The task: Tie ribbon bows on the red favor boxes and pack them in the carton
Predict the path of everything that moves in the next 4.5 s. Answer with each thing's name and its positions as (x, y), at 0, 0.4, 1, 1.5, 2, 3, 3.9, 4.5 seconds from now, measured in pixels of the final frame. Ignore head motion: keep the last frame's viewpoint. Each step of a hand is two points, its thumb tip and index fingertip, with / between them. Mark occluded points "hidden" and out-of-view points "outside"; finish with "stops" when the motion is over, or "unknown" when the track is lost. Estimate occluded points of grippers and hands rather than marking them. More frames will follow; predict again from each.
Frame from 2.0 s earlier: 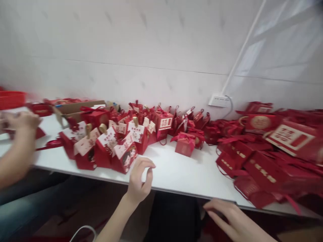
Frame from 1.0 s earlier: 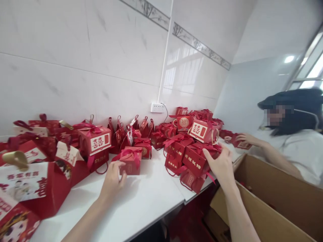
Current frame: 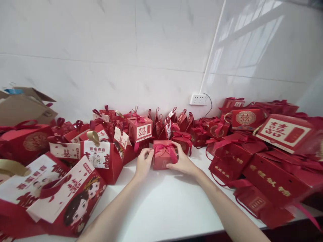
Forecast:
left hand: (153, 150)/(153, 154) (158, 151)/(156, 158) (159, 171)/(157, 173) (155, 153)/(152, 154) (156, 153)/(153, 159) (153, 151)/(152, 157) (152, 151)/(154, 155) (153, 151)/(151, 157)
right hand: (167, 166)/(171, 142) (169, 163)/(178, 137) (171, 161)/(178, 140) (168, 167)/(172, 143) (173, 150)/(176, 152) (173, 151)/(174, 154) (175, 150)/(174, 156) (169, 170)/(173, 139)

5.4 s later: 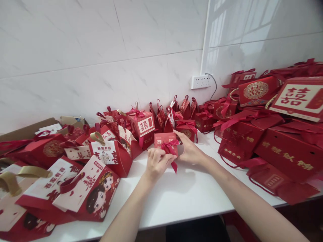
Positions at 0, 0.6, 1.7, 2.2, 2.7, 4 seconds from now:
small red favor box with ribbon bow: (166, 145) (166, 145) (182, 129) outside hidden hidden
left hand: (173, 155)/(171, 156) (165, 149)/(164, 151) (150, 140)/(152, 147) unknown
right hand: (172, 157)/(172, 131) (173, 156)/(173, 130) (196, 124)/(183, 128) outside unknown

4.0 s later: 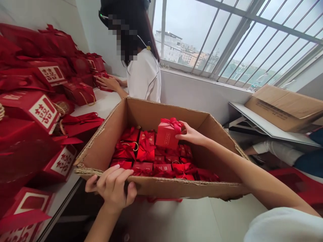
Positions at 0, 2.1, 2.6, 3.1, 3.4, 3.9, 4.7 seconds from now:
red favor box with cream label and rope handles: (28, 114) (28, 114) outside hidden hidden hidden hidden
right hand: (175, 136)/(176, 122) (18, 145)/(45, 127) unknown

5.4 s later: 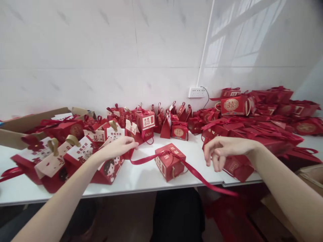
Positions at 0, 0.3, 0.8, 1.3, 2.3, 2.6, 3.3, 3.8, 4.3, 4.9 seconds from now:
red favor box with cream label and rope handles: (170, 162) (170, 162) (172, 169) (169, 168) (171, 173) stops
left hand: (142, 141)/(138, 147) (165, 153)/(158, 156) (164, 162)/(156, 169) (160, 159)/(150, 166) (162, 163)/(157, 167) (177, 162)/(174, 161) (174, 158)/(173, 165) (174, 162)/(171, 162) (175, 158)/(176, 161) (175, 154)/(176, 160)
right hand: (206, 150)/(203, 157) (176, 162)/(185, 168) (177, 156)/(189, 166) (182, 166)/(188, 171) (171, 159)/(171, 163) (176, 152)/(179, 161) (182, 157)/(182, 160) (183, 153)/(185, 155) (187, 148)/(191, 157) (180, 157)/(182, 166)

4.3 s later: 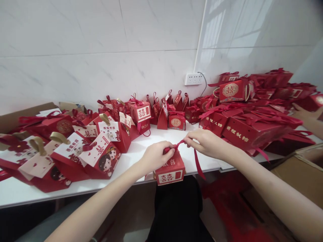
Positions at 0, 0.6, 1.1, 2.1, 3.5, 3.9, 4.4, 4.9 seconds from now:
left hand: (172, 149)/(174, 153) (172, 146)/(173, 152) (172, 147)/(174, 145) (171, 148)/(171, 146) (160, 153)/(155, 157) (163, 145)/(167, 149) (163, 145)/(164, 148) (169, 150)/(169, 157)
right hand: (184, 139)/(188, 147) (177, 149)/(180, 157) (177, 150)/(182, 158) (171, 150)/(172, 155) (164, 153)/(165, 153) (167, 153)/(166, 154) (164, 152)/(166, 153) (169, 152)/(171, 152)

